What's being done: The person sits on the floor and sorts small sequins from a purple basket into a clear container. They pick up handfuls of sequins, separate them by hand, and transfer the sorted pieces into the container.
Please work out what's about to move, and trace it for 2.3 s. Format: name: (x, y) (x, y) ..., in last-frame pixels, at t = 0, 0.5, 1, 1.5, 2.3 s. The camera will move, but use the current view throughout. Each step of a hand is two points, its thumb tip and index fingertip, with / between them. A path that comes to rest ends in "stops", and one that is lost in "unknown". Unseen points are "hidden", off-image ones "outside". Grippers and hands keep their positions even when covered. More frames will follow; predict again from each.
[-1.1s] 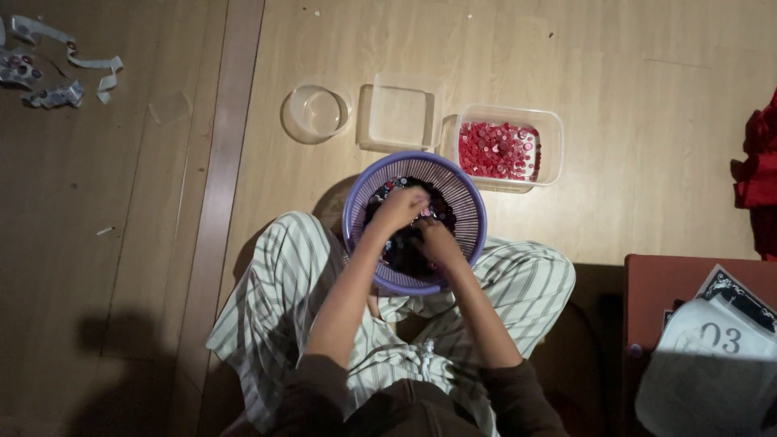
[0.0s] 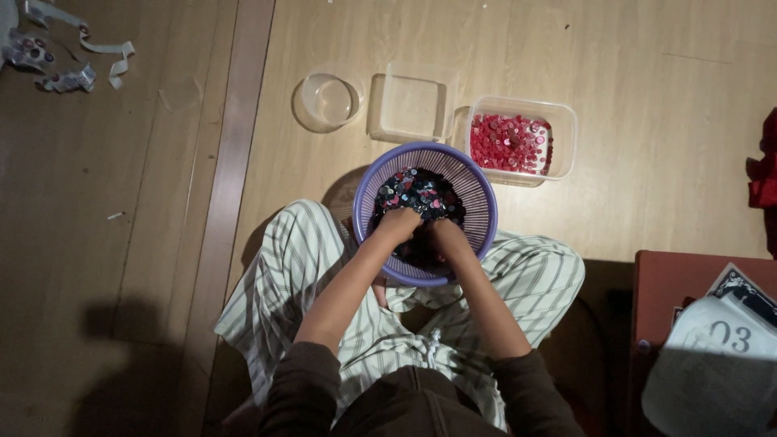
small pinch of red sequins: hidden hidden (427, 204) (428, 201) (524, 152)
left hand: (414, 237)/(410, 224) (423, 224)/(428, 214) (428, 212)/(419, 202) (427, 207)/(422, 198) (414, 260)/(408, 253)
right hand: (428, 240)/(427, 241) (433, 230)/(435, 227) (429, 208)/(428, 201) (428, 208)/(427, 198) (510, 156)/(528, 138)

